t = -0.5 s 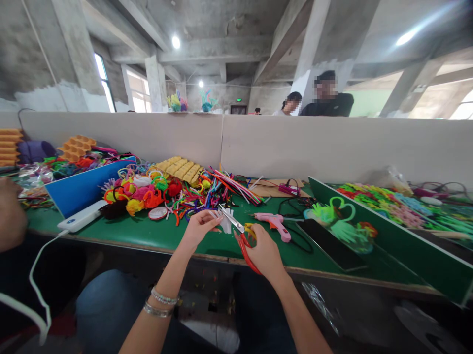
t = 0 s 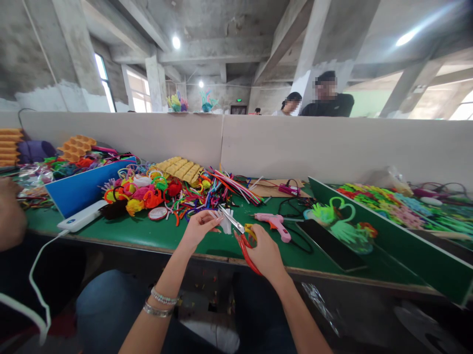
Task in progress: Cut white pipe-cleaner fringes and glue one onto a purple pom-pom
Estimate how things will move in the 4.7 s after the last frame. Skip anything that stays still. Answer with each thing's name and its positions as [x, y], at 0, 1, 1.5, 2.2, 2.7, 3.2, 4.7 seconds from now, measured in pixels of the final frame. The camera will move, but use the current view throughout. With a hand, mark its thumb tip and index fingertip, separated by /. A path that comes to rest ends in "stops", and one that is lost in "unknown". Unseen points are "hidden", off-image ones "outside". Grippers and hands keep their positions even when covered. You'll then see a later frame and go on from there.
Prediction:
red and yellow scissors: [243, 233] [243, 234] [243, 233] [243, 234] [243, 233] [257, 225] [243, 233]
right hand: [240, 236]/[246, 234] [241, 236]/[247, 236] [240, 236]/[248, 238] [239, 236]/[246, 234] [240, 236]/[248, 237] [253, 229]/[264, 226] [239, 236]/[246, 231]

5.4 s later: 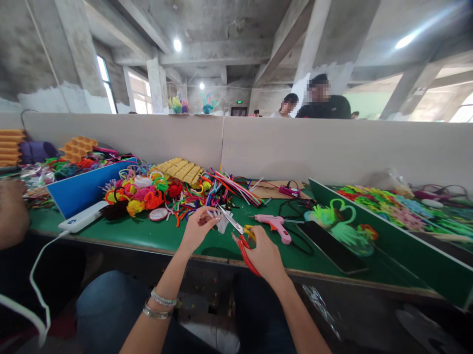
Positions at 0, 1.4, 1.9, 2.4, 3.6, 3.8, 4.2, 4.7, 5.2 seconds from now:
red and yellow scissors: [243, 234] [260, 230] [251, 233] [246, 232] [243, 235] stops
white pipe-cleaner fringe: [222, 220] [223, 221] [230, 235] [223, 221] stops
left hand: [219, 219]/[216, 211] [220, 219]/[213, 209] [230, 231]/[225, 219] [221, 218]/[213, 209] stops
right hand: [240, 238]/[246, 234] [251, 231]/[258, 229] [239, 234]/[246, 235] [237, 238]/[244, 231] [237, 239]/[243, 234] [237, 239]/[242, 235] [237, 240]/[242, 237] [236, 241]/[243, 241] [236, 240]/[244, 241]

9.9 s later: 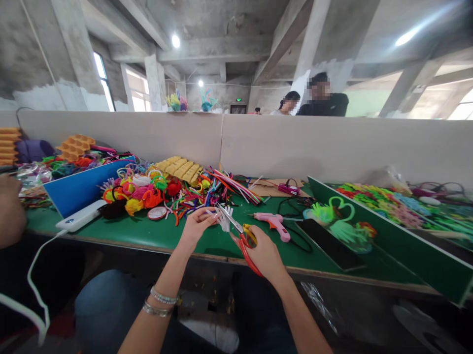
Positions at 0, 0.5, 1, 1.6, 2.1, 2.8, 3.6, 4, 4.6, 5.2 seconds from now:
red and yellow scissors: [243, 234] [243, 234] [244, 234] [254, 224] [255, 229] [254, 228] [245, 230] stops
white pipe-cleaner fringe: [225, 218] [223, 219] [222, 219] [221, 219] [228, 234] [237, 233] [219, 212] [219, 213] [223, 215] [224, 216]
left hand: [217, 216]/[216, 210] [218, 216]/[216, 210] [217, 216]/[216, 210] [217, 215]/[215, 209] [225, 226]/[225, 216] [235, 248]/[236, 225] [221, 216]/[222, 213] [219, 214]/[221, 213] stops
right hand: [237, 237]/[246, 239] [238, 238]/[246, 239] [239, 238]/[246, 237] [246, 228]/[256, 221] [241, 231]/[245, 230] [245, 231]/[252, 228] [239, 234]/[247, 225] [236, 235]/[243, 227] [238, 234]/[245, 227] [239, 235]/[247, 229]

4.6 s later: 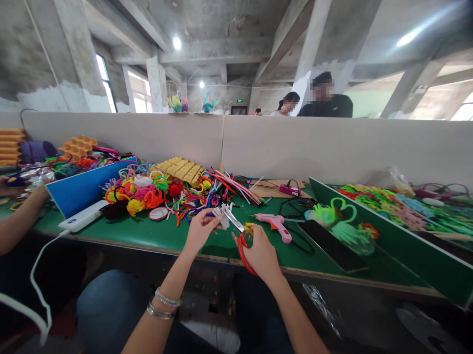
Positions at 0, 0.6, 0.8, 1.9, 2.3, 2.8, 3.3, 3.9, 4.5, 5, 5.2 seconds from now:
right hand: [239, 235]/[246, 228] [240, 235]/[248, 229] [240, 236]/[247, 229] [241, 236]/[248, 233] [241, 236]/[248, 233] [241, 236]/[247, 232] [241, 236]/[247, 233] [241, 237]/[247, 237] [239, 238]/[245, 242] [240, 236]/[248, 232] [240, 237]/[248, 232]

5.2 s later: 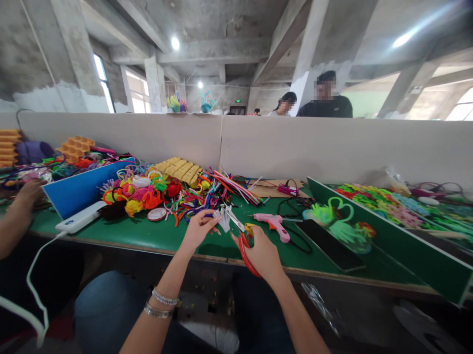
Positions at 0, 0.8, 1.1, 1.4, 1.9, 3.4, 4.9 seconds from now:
right hand: [238, 237]/[246, 231] [235, 237]/[243, 238] [235, 237]/[242, 239] [235, 238]/[242, 241] [238, 239]/[243, 241] [252, 231]/[259, 222] [238, 235]/[243, 230]

